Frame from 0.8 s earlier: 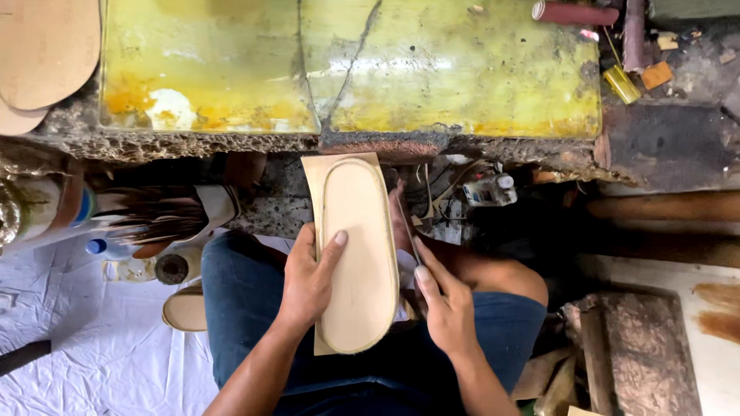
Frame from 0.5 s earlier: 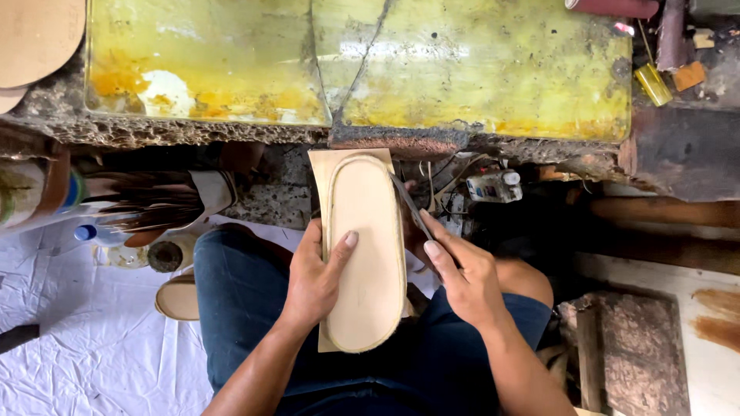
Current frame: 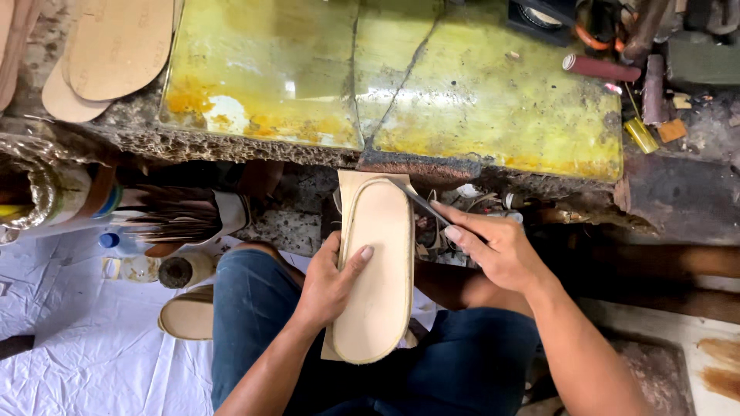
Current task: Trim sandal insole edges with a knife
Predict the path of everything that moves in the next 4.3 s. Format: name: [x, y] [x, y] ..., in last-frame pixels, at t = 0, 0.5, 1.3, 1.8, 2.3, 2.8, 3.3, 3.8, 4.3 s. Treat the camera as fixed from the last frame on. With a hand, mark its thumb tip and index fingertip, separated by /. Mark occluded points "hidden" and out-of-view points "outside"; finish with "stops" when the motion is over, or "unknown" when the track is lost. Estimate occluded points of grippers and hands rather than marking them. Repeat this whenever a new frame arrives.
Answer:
beige sandal insole with backing sheet: [373, 268] [368, 262] [359, 244] [344, 285] [349, 333] [330, 206] [332, 206] stops
dark steel trimming knife: [437, 216] [463, 274] [452, 224] [445, 253] [446, 300] [453, 236] [443, 249] [445, 229] [440, 210]
left hand: [368, 247]/[359, 247] [375, 251]/[378, 235] [366, 234]/[373, 215] [344, 275]/[372, 255] [377, 328]/[391, 265] [347, 232]/[340, 216] [357, 230]/[348, 214] [363, 232]/[353, 216] [366, 226]/[354, 216]
right hand: [448, 228]/[434, 205] [465, 300]/[463, 268] [471, 253]/[460, 229] [461, 270]/[448, 241] [423, 333]/[432, 305] [454, 272]/[457, 238] [456, 283]/[449, 254] [465, 261]/[456, 229] [470, 226]/[451, 206]

